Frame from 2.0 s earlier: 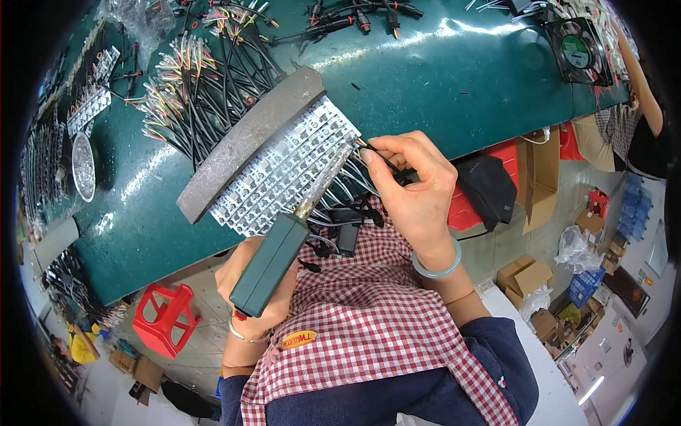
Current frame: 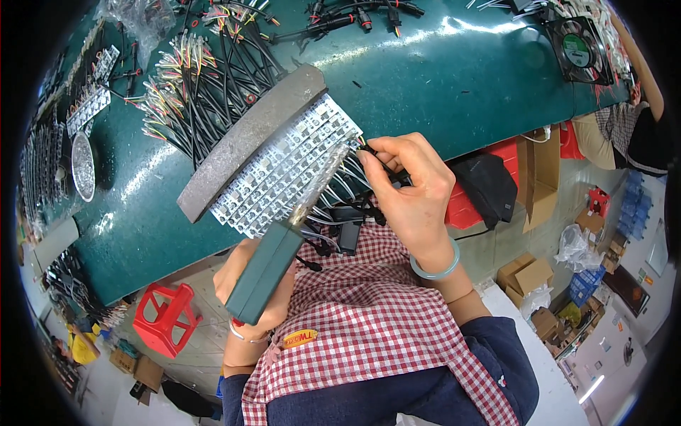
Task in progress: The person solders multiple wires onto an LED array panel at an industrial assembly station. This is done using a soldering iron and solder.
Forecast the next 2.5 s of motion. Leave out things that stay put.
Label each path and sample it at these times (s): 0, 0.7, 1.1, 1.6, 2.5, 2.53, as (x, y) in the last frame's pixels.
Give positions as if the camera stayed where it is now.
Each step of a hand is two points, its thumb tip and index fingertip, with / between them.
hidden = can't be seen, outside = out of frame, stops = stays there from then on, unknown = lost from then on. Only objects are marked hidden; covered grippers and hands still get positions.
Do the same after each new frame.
green soldering gun: (268, 268) (264, 268) (269, 265) (244, 282) (125, 277) (130, 277)
left hand: (288, 264)/(280, 249) (284, 266)/(272, 247) (285, 263)/(278, 248) (272, 271)/(262, 258) (152, 260)/(133, 252) (156, 261)/(137, 250)
right hand: (366, 157)/(374, 148) (369, 154)/(373, 142) (368, 155)/(374, 146) (368, 153)/(374, 146) (317, 38)/(311, 24) (305, 37)/(297, 25)

